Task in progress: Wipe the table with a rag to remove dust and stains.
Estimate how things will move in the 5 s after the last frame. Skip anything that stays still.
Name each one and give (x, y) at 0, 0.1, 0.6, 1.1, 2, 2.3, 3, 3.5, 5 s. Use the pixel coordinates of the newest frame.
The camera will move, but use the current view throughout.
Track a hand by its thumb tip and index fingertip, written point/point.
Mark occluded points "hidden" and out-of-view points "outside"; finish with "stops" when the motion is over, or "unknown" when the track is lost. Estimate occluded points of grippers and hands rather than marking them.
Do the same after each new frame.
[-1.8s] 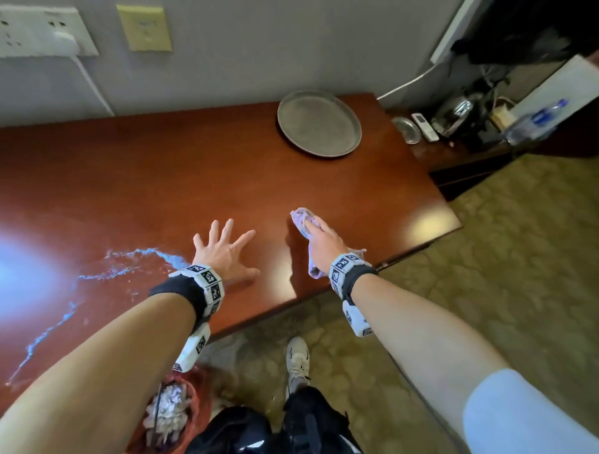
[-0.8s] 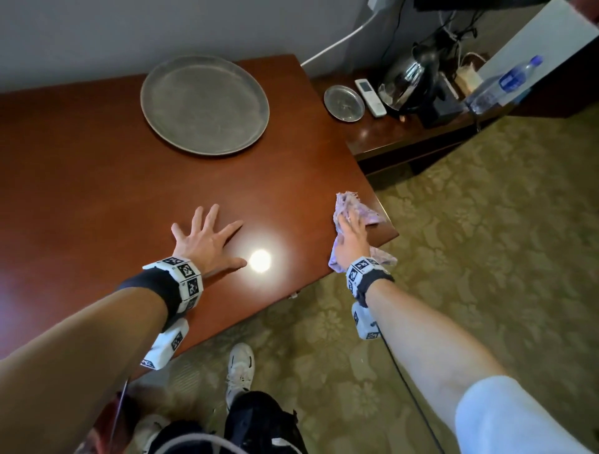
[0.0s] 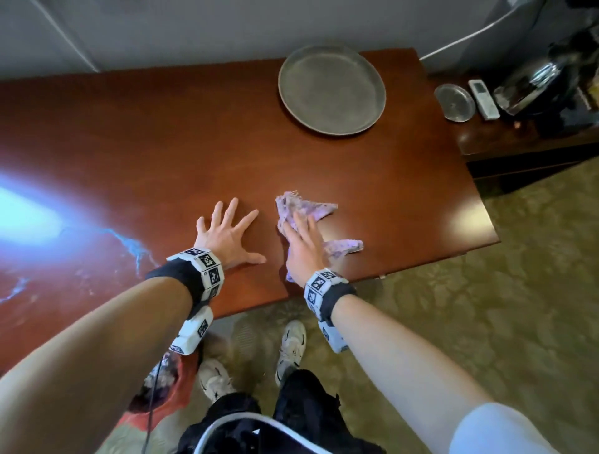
purple rag: (307, 225) (297, 225) (329, 219) (237, 245) (183, 260) (148, 254) (130, 223) (103, 219) outside
left hand: (267, 258)/(256, 208) (259, 262)/(248, 211) (227, 266)/(214, 216) (126, 307)/(104, 240) (77, 317)/(34, 251) (65, 319)/(18, 250) (65, 318)/(15, 246) (63, 317)/(11, 249) (31, 334)/outside
right hand: (298, 250)/(286, 220) (292, 249)/(278, 216) (321, 241)/(308, 211) (224, 273)/(215, 237) (156, 283)/(165, 243) (139, 271)/(138, 234) (141, 239)/(112, 213) (122, 240)/(91, 241) (33, 217)/outside

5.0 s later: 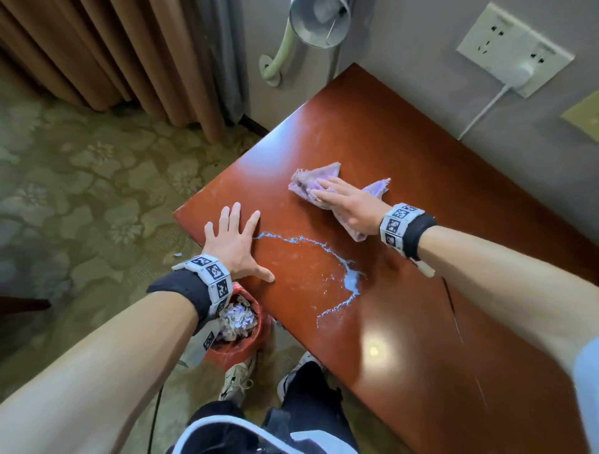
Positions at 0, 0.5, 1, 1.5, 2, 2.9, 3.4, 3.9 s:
purple rag: (332, 192) (331, 218) (375, 226) (383, 237) (364, 213) (274, 168) (243, 178) (210, 173)
left hand: (275, 281)/(255, 209) (276, 282)/(263, 211) (330, 258)/(327, 197) (383, 260)/(392, 239) (352, 221)/(362, 205) (266, 182)/(281, 172) (240, 195)/(252, 184) (218, 192)/(229, 171)
right hand: (348, 210)/(318, 192) (342, 237)/(317, 232) (366, 248)/(359, 214) (398, 263)/(404, 246) (380, 220)/(371, 206) (320, 209)/(324, 185) (320, 210)/(324, 185) (390, 262)/(396, 241)

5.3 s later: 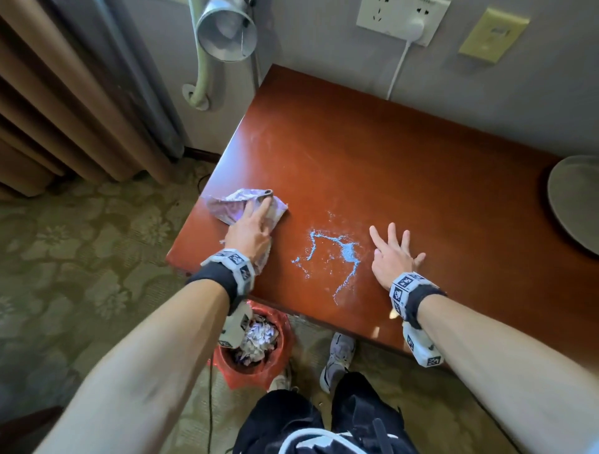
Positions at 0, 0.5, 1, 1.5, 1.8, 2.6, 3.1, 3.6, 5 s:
purple rag: (249, 213) (291, 201) (309, 179) (336, 232) (350, 194) (361, 240) (312, 215) (318, 245) (208, 220)
left hand: (263, 229)/(269, 198) (296, 212)/(307, 182) (314, 196)/(332, 179) (332, 248)/(356, 236) (346, 201)/(368, 189) (355, 255)/(375, 251) (311, 223)/(331, 207) (323, 256)/(341, 230) (225, 226)/(223, 202)
right hand: (379, 250)/(371, 227) (381, 250)/(371, 227) (381, 250)/(371, 226) (384, 250)/(384, 225) (396, 259)/(395, 235) (396, 263)/(394, 239) (389, 279)/(390, 256) (387, 268)/(387, 247) (315, 216)/(318, 190)

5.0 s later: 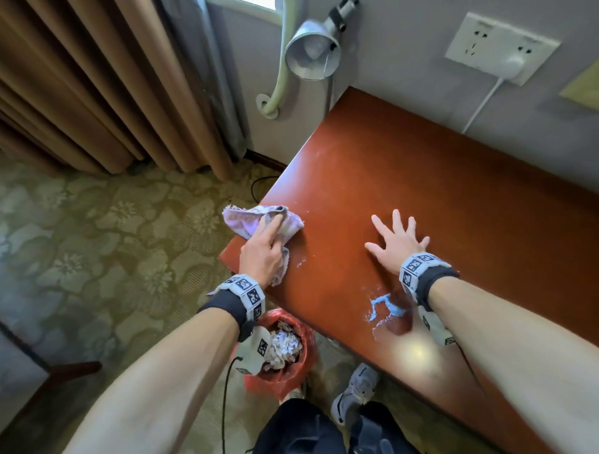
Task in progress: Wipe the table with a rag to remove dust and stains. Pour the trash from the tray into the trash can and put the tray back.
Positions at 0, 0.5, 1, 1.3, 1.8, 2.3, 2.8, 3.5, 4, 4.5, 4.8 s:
purple rag: (266, 229) (290, 209) (317, 182) (313, 168) (320, 227) (351, 265) (356, 276) (353, 266) stops
left hand: (279, 237)/(281, 213) (302, 224)/(315, 203) (325, 193)/(342, 170) (319, 187)/(338, 167) (331, 238)/(348, 224) (372, 283)/(384, 261) (397, 275)/(393, 250) outside/(598, 270) outside outside outside
right hand: (367, 243)/(374, 217) (401, 242)/(407, 222) (401, 241)/(407, 221) (402, 241)/(407, 220) (402, 242)/(407, 221) (423, 267)/(423, 241) (456, 281)/(468, 266) outside outside outside outside

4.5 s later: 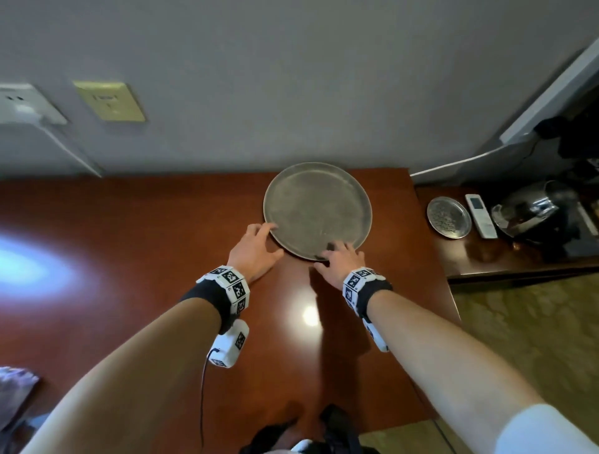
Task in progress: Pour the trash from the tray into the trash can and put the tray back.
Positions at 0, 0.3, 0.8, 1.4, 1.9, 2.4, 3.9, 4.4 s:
round gray tray: (317, 211) (321, 227) (320, 230) (286, 241) (222, 319) (118, 411) outside outside
left hand: (282, 248)/(276, 225) (286, 238)/(276, 213) (273, 242)/(280, 213) (255, 267)/(237, 232) (174, 372)/(104, 328) outside outside outside
right hand: (315, 261)/(318, 251) (324, 255)/(337, 260) (341, 242)/(365, 227) (343, 249)/(345, 236) (284, 318)/(278, 298) (165, 418)/(157, 394) outside outside

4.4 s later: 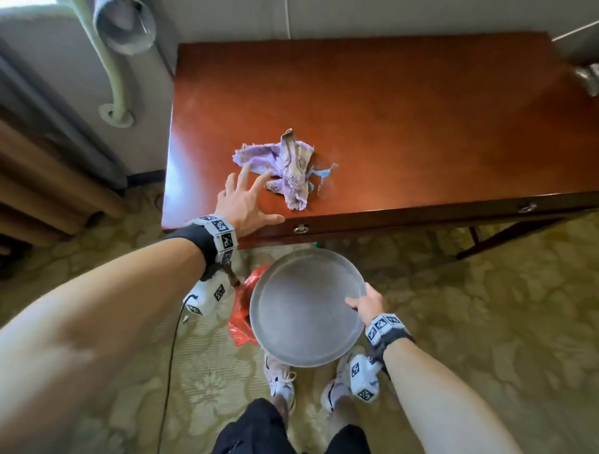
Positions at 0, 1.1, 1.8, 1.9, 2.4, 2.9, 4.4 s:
purple rag: (281, 167) (296, 152) (301, 152) (301, 152) (308, 158) (316, 169) (313, 174)
round gray tray: (308, 307) (319, 281) (321, 268) (321, 268) (321, 270) stops
left hand: (283, 219)/(269, 171) (298, 167)/(317, 133) (321, 160)/(326, 150) (320, 160)/(326, 149) (320, 165)/(333, 160) (326, 177)/(339, 173) (318, 180)/(331, 175)
right hand: (348, 301)/(348, 289) (351, 280)/(355, 270) (354, 271)/(357, 259) stops

